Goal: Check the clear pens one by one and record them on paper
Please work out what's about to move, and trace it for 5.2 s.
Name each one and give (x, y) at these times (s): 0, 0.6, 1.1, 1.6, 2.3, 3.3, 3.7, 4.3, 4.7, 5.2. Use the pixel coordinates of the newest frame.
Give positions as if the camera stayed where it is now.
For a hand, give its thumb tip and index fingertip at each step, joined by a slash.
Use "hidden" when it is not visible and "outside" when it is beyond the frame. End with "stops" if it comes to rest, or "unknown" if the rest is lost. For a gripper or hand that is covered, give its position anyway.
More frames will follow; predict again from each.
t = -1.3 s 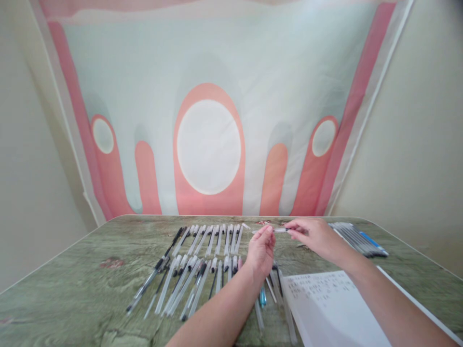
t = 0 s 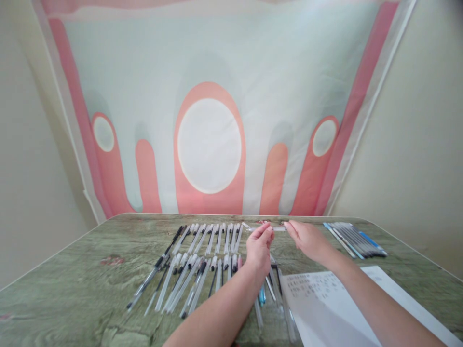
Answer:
clear pen with black end: (271, 228) (270, 229) (270, 230) (269, 230) (270, 230) (269, 231) (268, 230) (282, 236) (316, 218) (334, 207)
left hand: (273, 229)/(269, 224) (273, 229)/(269, 224) (273, 229)/(269, 225) (272, 230)/(268, 225) (273, 230)/(269, 225) (272, 230)/(269, 226) (270, 230)/(267, 226) (279, 231)/(279, 230) (335, 285)/(338, 274) outside/(363, 321)
right hand: (286, 225)/(291, 237) (288, 227)/(291, 235) (287, 229)/(289, 234) (285, 231)/(287, 234) (287, 227)/(288, 238) (286, 229)/(288, 237) (284, 227)/(286, 242) (281, 237)/(276, 228) (314, 206)/(301, 211) (316, 203)/(318, 206)

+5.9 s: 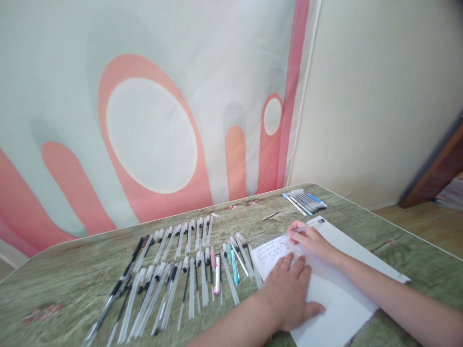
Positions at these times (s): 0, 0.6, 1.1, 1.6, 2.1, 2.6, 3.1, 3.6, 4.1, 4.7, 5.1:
clear pen with black end: (304, 227) (317, 220) (318, 221) (316, 221) (316, 222) (316, 220) (319, 220) (271, 220) (252, 216) stops
right hand: (289, 233)/(291, 236) (304, 227)/(306, 230) (302, 228)/(305, 231) (303, 229)/(305, 231) (302, 228)/(304, 230) (303, 229)/(305, 231) (303, 224)/(305, 227) (268, 213)/(260, 221) (250, 212)/(248, 216) stops

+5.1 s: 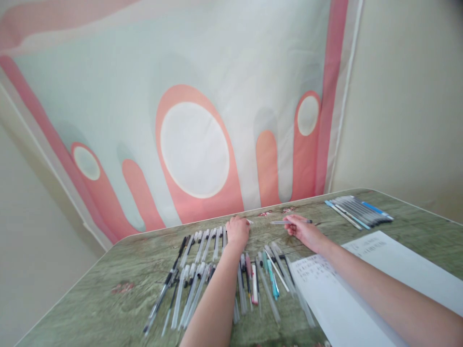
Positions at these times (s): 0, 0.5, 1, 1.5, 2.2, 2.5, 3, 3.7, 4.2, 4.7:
clear pen with black end: (292, 222) (292, 222) (292, 222) (294, 222) (292, 224) (289, 233) (278, 251) stops
left hand: (249, 228)/(248, 225) (250, 228)/(248, 227) (250, 224)/(251, 224) (258, 226)/(258, 226) (257, 229)/(258, 226) (254, 227)/(256, 226) stops
right hand: (288, 218)/(285, 220) (289, 218)/(285, 221) (289, 217)/(285, 220) (288, 218)/(286, 220) (289, 220)/(286, 222) (283, 234)/(280, 225) (277, 255)/(266, 248) stops

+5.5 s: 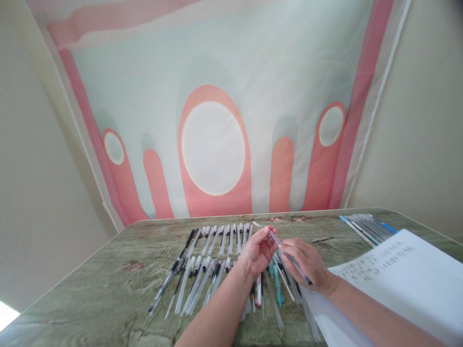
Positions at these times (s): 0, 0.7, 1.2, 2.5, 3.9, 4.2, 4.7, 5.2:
clear pen with black end: (289, 256) (294, 243) (299, 238) (296, 232) (295, 236) (294, 236) (290, 233) (339, 215)
translucent pen cap: (257, 225) (257, 225) hidden (268, 237) (276, 236) (276, 237) (271, 231) (325, 206)
left hand: (267, 229)/(271, 228) (254, 222)/(253, 218) (267, 222)/(263, 224) (273, 239)/(274, 235) (280, 240)/(280, 239) (280, 240)/(280, 239) (276, 235)/(277, 232) (353, 333)/(346, 317)
right hand: (287, 259)/(278, 249) (290, 246)/(285, 236) (292, 242)/(287, 233) (298, 229)/(292, 230) (305, 224)/(294, 234) (306, 224)/(294, 235) (296, 232)/(292, 238) (346, 219)/(347, 223)

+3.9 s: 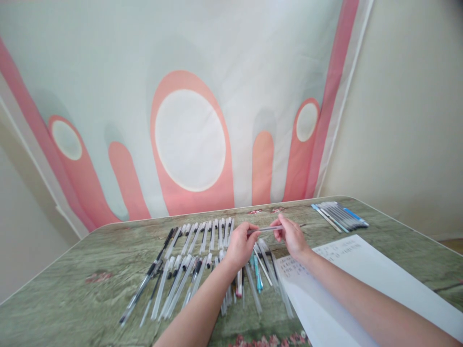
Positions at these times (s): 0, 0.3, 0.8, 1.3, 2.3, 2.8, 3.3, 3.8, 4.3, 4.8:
clear pen with black end: (272, 228) (271, 229) (267, 226) (311, 205) (318, 212) (323, 220) stops
translucent pen cap: (255, 230) (254, 231) (250, 226) (299, 198) hidden hidden hidden hidden hidden hidden
clear empty pen barrel: (285, 297) (285, 297) (285, 297) (285, 297) (285, 297) (285, 297) (284, 291) (273, 240) (255, 233) (252, 231)
left hand: (259, 233)/(259, 232) (259, 233)/(259, 232) (255, 229)/(256, 226) (320, 310)/(315, 296) (329, 330)/(316, 316) (265, 238)/(262, 245) (262, 239)/(259, 249) (274, 240)/(275, 243) (257, 229)/(259, 232) (255, 229)/(257, 233)
right hand: (282, 216)/(272, 227) (282, 216)/(272, 227) (273, 224)/(270, 230) (316, 209)/(318, 212) (330, 220)/(327, 221) (284, 246)/(292, 253) (276, 263)/(287, 273) (271, 224)/(275, 234) (276, 257)/(280, 262) (278, 254)/(284, 263)

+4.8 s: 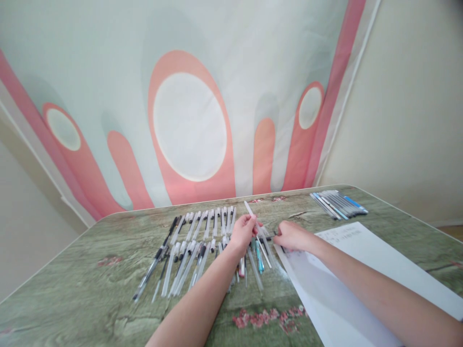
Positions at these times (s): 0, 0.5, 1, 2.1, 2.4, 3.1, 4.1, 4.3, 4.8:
clear empty pen barrel: (253, 218) (245, 215) (250, 216) (244, 213) (245, 214) stops
thin pen refill: (280, 258) (267, 222) (266, 221) hidden hidden hidden hidden hidden hidden
small black pen end plug: hidden hidden hidden (270, 237) (270, 237) (274, 235) (266, 212) stops
left hand: (256, 216)/(258, 220) (246, 214)/(247, 215) (253, 215)/(255, 217) (245, 212)/(247, 211) (246, 213)/(249, 211) (246, 213)/(249, 212) (252, 214)/(252, 215) stops
right hand: (279, 239)/(284, 246) (278, 229)/(277, 230) (273, 225)/(274, 225) (268, 227)/(265, 228) (267, 230)/(266, 230) (273, 239)/(272, 240) (270, 215)/(266, 210) stops

